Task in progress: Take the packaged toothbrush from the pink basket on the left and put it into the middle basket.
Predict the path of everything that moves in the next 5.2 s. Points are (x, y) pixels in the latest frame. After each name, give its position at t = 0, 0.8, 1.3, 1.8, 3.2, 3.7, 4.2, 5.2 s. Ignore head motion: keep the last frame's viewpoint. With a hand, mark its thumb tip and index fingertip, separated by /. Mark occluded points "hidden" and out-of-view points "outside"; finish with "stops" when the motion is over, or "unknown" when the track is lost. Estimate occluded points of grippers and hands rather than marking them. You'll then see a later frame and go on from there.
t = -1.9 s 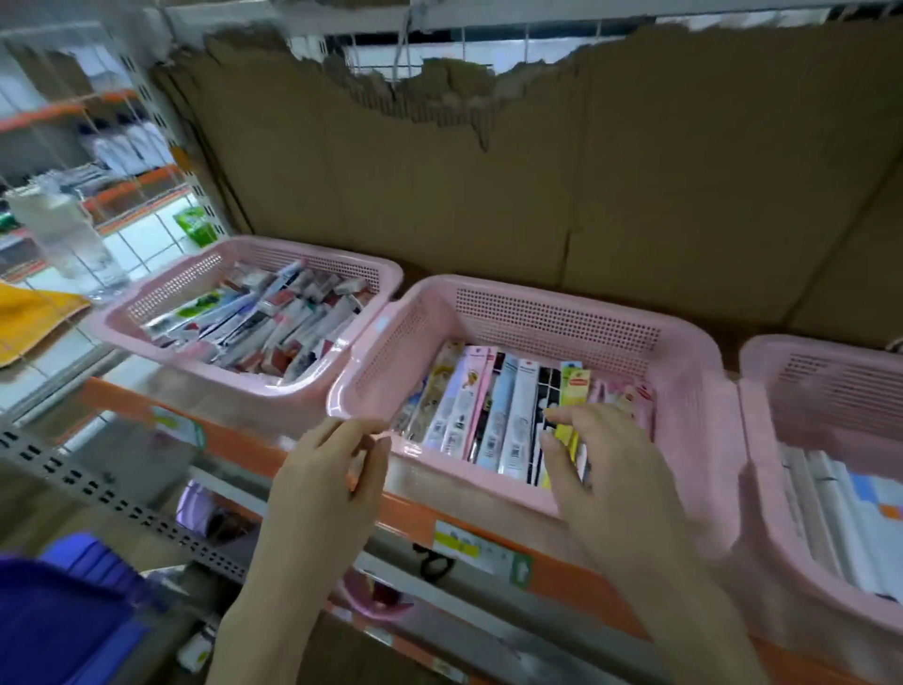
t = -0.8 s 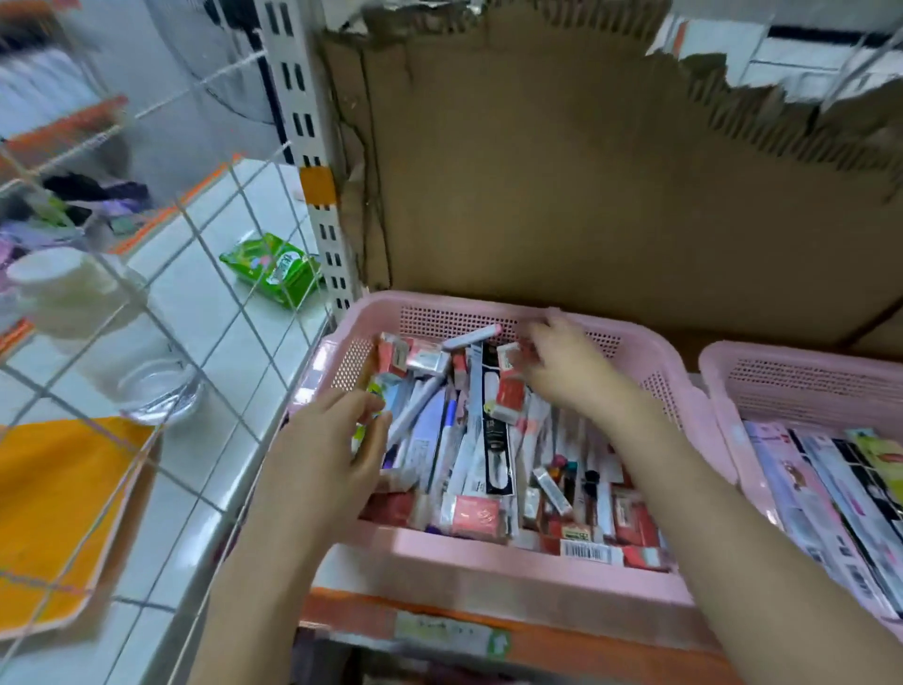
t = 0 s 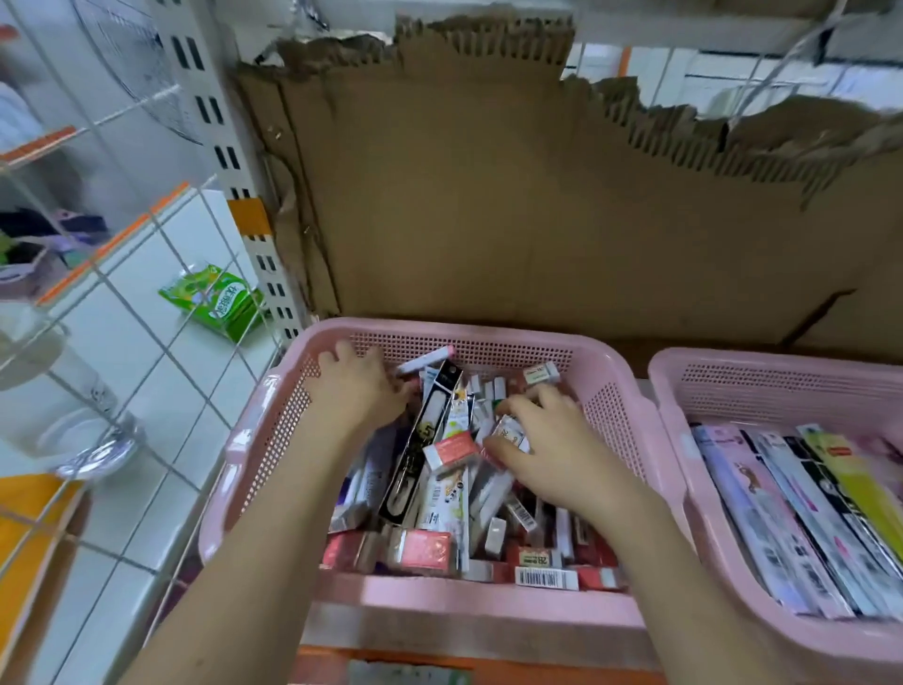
black packaged toothbrush: (420, 441) (420, 441) (415, 435) (432, 412) (414, 411) (404, 421) (387, 383) (836, 394)
white marker with pale pink band: hidden hidden (484, 500) (484, 500) (459, 466) (484, 476) (473, 479) outside
red eraser: hidden hidden hidden hidden hidden (488, 428) (517, 393) (883, 414)
handful of red and white erasers: hidden hidden (380, 396) (389, 433) (387, 426) (387, 422) (374, 431) (765, 468)
left hand: (415, 378)/(375, 362) (418, 417)/(395, 405) (410, 384)/(369, 406) (420, 443)/(383, 409) (399, 433)/(385, 404) (393, 440)/(376, 430) (391, 416)/(371, 439) (793, 482)/(784, 474)
right hand: (481, 432)/(494, 399) (457, 498)/(484, 414) (502, 395)/(502, 395) (456, 435)/(483, 396) (451, 458)/(469, 431) (477, 438)/(506, 416) (484, 387)/(517, 406) (819, 406)/(811, 436)

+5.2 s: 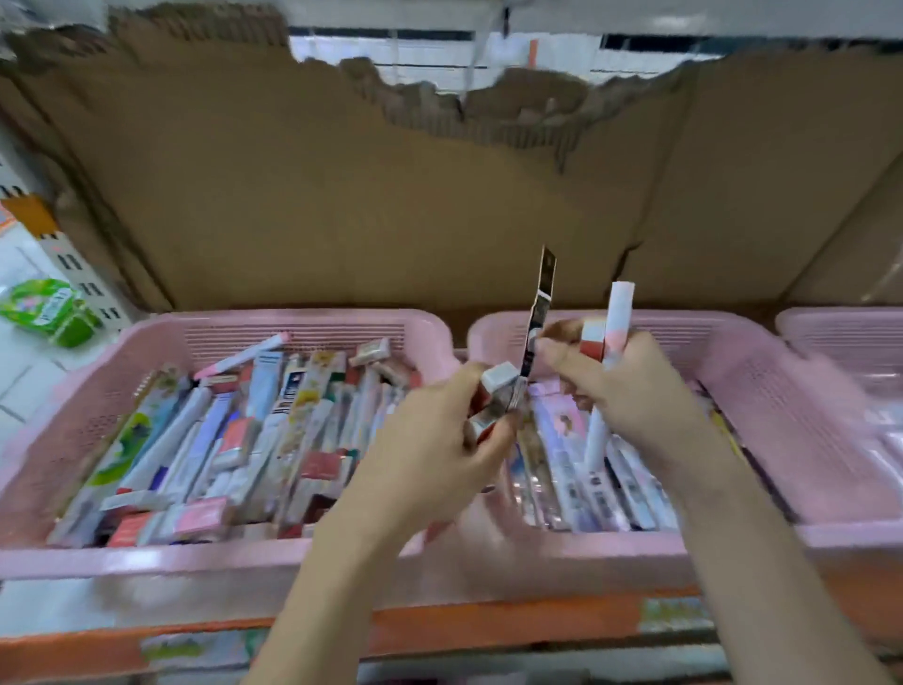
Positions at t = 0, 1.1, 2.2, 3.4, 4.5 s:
black packaged toothbrush: (536, 325) (722, 450) (751, 438) stops
white marker with pale pink band: (608, 370) (785, 420) outside outside outside
red eraser: (593, 340) (711, 392) outside outside outside
handful of red and white erasers: (492, 398) (614, 388) outside outside outside
left hand: (513, 408)/(509, 402) (641, 390)/(609, 408) outside outside outside
right hand: (534, 339)/(557, 369) (703, 428)/(727, 430) outside outside (891, 413)/outside

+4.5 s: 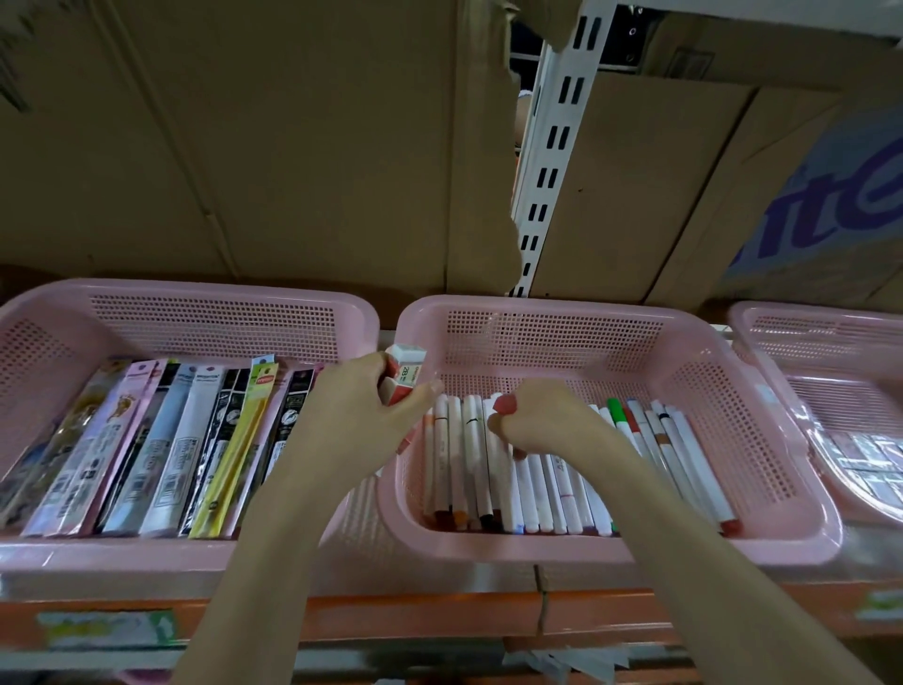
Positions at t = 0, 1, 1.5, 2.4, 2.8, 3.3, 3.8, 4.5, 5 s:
red eraser: (505, 405) (863, 376) (899, 398) (882, 406) (898, 411) (867, 408) (872, 417) stops
handful of red and white erasers: (404, 374) (669, 383) (837, 391) (770, 391) (783, 390) (757, 367) (793, 392) (819, 383) (754, 391)
left hand: (437, 376)/(406, 398) (764, 375)/(749, 330) outside (852, 402)/(807, 370) (840, 404)/(835, 379) (852, 366)/(840, 346) (882, 369)/(862, 354) (899, 353)/(888, 381) (843, 329)/(831, 346)
right hand: (501, 419)/(517, 446) (840, 364)/(831, 346) (875, 402)/(881, 387) (896, 405)/(862, 381) (902, 414)/(868, 392) (865, 410)/(834, 396) outside/(862, 365) outside (845, 398)/(816, 368)

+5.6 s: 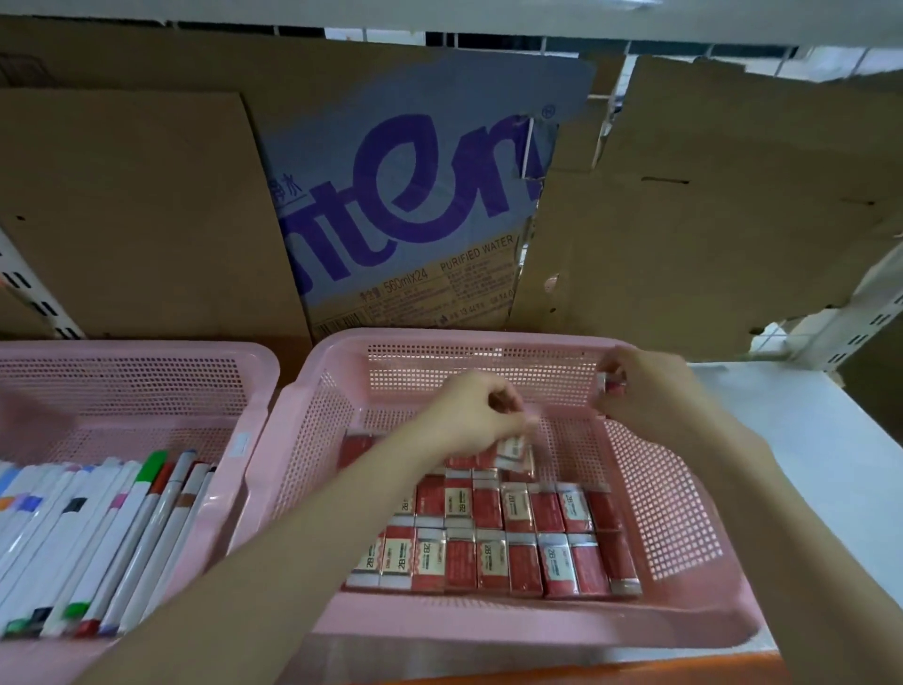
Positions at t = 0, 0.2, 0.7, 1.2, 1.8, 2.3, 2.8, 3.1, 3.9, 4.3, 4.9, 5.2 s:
handful of red and white erasers: (512, 449) (563, 446) (522, 465) (522, 465) hidden hidden hidden hidden hidden hidden hidden hidden
left hand: (540, 419)/(529, 420) (580, 423)/(581, 425) (518, 451)/(534, 414) (405, 402)/(410, 391) outside outside outside outside outside outside outside outside
right hand: (602, 398)/(597, 378) (604, 405)/(594, 381) (572, 426)/(567, 408) (555, 439)/(551, 436) outside outside outside outside outside outside outside outside

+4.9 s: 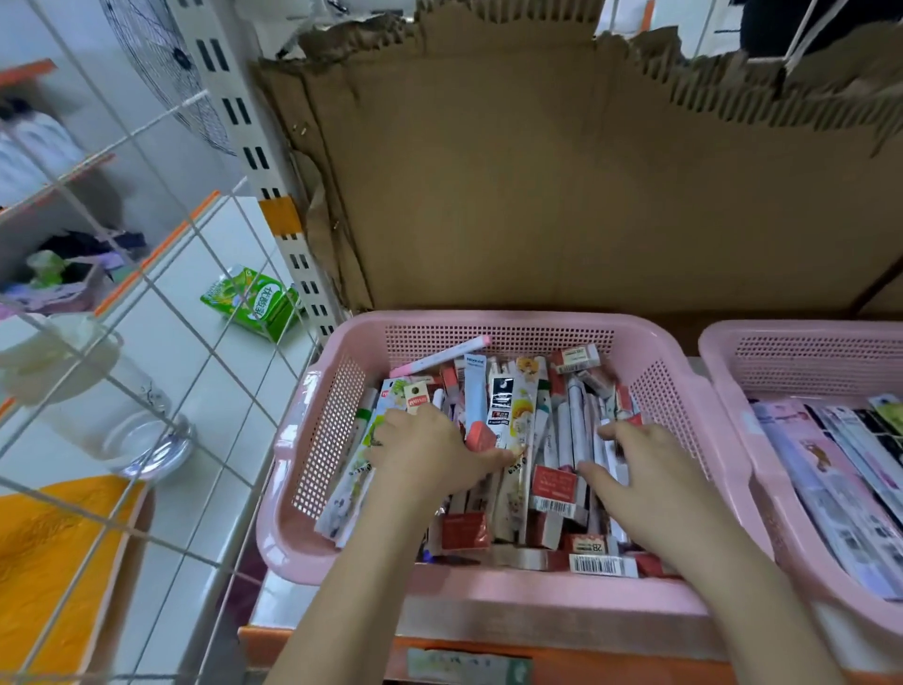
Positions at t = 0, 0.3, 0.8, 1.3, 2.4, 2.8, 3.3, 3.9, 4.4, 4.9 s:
green-topped packaged toothbrush: hidden hidden (417, 393) (434, 340) (421, 339) (426, 338) (431, 341) (434, 341) (435, 342) (436, 320)
bunch of blue-capped marker, eraser and packets: hidden (456, 429) (453, 425) (431, 390) (422, 397) (425, 399) (429, 400) (432, 399) (431, 400) (432, 386)
pair of white markers, black and teal trim: (580, 427) (580, 427) (580, 427) (580, 427) (580, 427) (578, 420) (587, 418) (586, 404) (567, 385) (603, 336)
clear packaged toothbrush with red label: hidden hidden hidden hidden hidden hidden (602, 383) (595, 406) (576, 382) (619, 354)
left hand: (517, 448)/(430, 434) (497, 446)/(437, 438) (504, 461)/(450, 435) (468, 397)/(443, 392) (461, 399)/(433, 391) (464, 402)/(434, 386) (469, 403)/(441, 392) (472, 404)/(445, 385) (473, 406)/(446, 386) (474, 392)/(452, 368)
right hand: (574, 450)/(591, 411) (577, 455)/(592, 416) (576, 455)/(587, 421) (525, 477)/(566, 422) (567, 408)/(589, 418) (555, 461)/(611, 405) (571, 453)/(580, 445) (569, 422)/(585, 425) (561, 415)/(580, 417) (576, 360)/(583, 381)

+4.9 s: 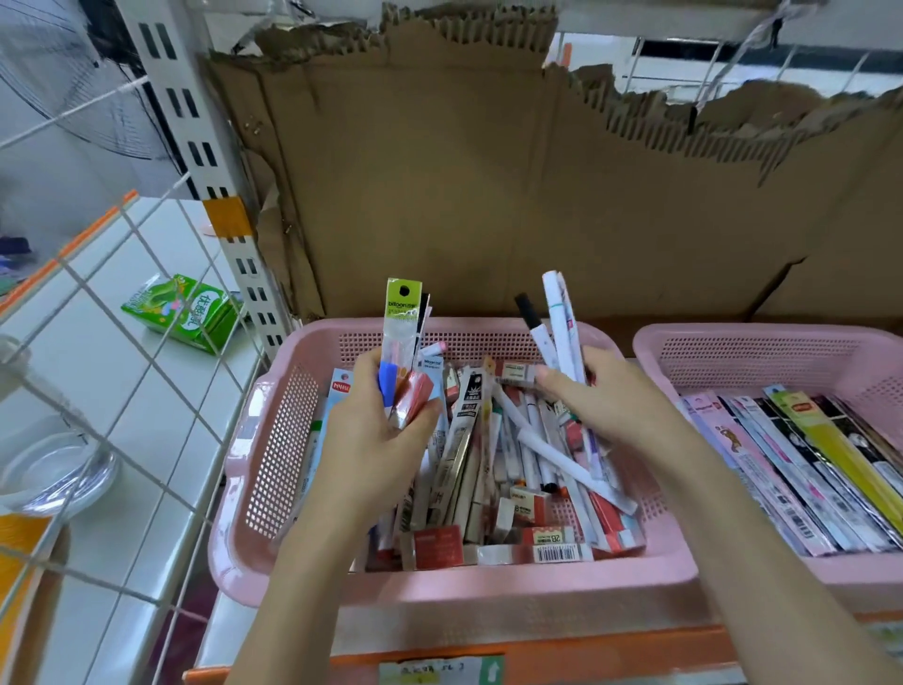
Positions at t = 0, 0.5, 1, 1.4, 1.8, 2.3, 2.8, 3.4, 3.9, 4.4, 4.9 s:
green-topped packaged toothbrush: (401, 325) (612, 275) (829, 321) (825, 283) (753, 282) (815, 284) (745, 259) (717, 254) (731, 284) (829, 335) (857, 338)
bunch of blue-capped marker, eraser and packets: (398, 391) (592, 347) (810, 375) (817, 349) (748, 345) (808, 339) (742, 311) (716, 306) (722, 341) (776, 378) (716, 341)
pair of white markers, black and teal trim: (556, 339) (754, 312) (893, 343) (839, 378) (797, 413) (867, 395) (880, 347) (811, 339) (811, 328) outside outside
clear packaged toothbrush with red label: (574, 353) (823, 315) outside outside (878, 416) (895, 368) (889, 395) (861, 399) (835, 462) stops
left hand: (440, 396)/(418, 372) (613, 362)/(596, 353) (848, 385)/(822, 349) (855, 352)/(835, 352) (784, 349)/(772, 344) (857, 356)/(827, 350) (781, 319)/(744, 312) (747, 310)/(728, 302) (743, 347)/(731, 336) (785, 385)/(771, 346) (725, 349)/(721, 360)
right hand: (533, 362)/(539, 382) (697, 334)/(725, 377) (843, 377)/(893, 416) (818, 410)/(861, 433) (791, 440)/(837, 451) (844, 446)/(876, 464) (846, 375)/outside (781, 378)/(813, 390) (775, 361)/(797, 386) (861, 308)/(876, 336) (881, 305)/outside

